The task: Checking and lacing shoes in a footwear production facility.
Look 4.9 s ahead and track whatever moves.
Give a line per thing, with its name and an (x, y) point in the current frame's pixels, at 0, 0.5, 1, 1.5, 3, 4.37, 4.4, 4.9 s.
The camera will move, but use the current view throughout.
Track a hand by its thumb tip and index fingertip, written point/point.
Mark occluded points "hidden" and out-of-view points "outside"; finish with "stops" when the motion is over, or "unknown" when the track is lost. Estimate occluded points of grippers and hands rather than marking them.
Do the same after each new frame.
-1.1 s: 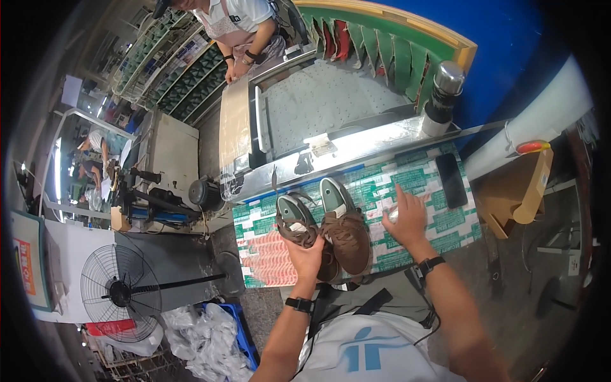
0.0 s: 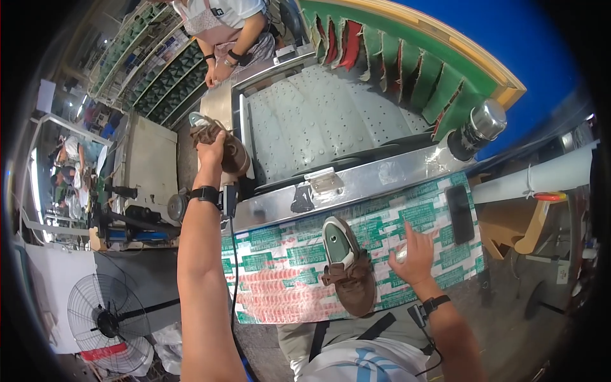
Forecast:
brown lace-up shoe on green last: (221, 145) (202, 106) stops
brown lace-up shoe on green last: (348, 268) (348, 268) (346, 271) (346, 285) (343, 275) (346, 288) (345, 288) (340, 306)
left hand: (224, 132)/(214, 134) (346, 279)/(318, 250) (355, 273)/(321, 252) (334, 294)/(333, 290) (338, 277)/(328, 279) (340, 283)/(339, 275) (333, 285)/(334, 278) outside
right hand: (395, 253)/(408, 223) (395, 248)/(410, 221) (386, 255)/(400, 230) (359, 276)/(356, 272) (353, 276)/(352, 274) (360, 289)/(361, 281) (360, 290)/(361, 281) (353, 285)/(346, 277)

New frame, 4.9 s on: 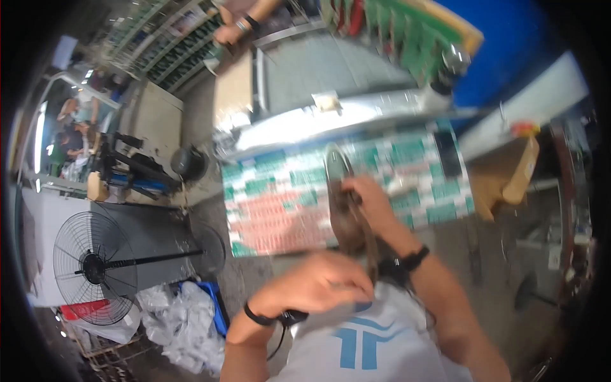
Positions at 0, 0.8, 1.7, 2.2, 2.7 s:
left hand: (358, 297)/(370, 282) (342, 202)/(346, 193) (342, 198)/(342, 198) (348, 202)/(344, 198) (341, 203)/(346, 194)
right hand: (353, 202)/(348, 191) (359, 217)/(352, 208) (373, 226)/(369, 211) (357, 203)/(356, 187) (359, 198)/(358, 199)

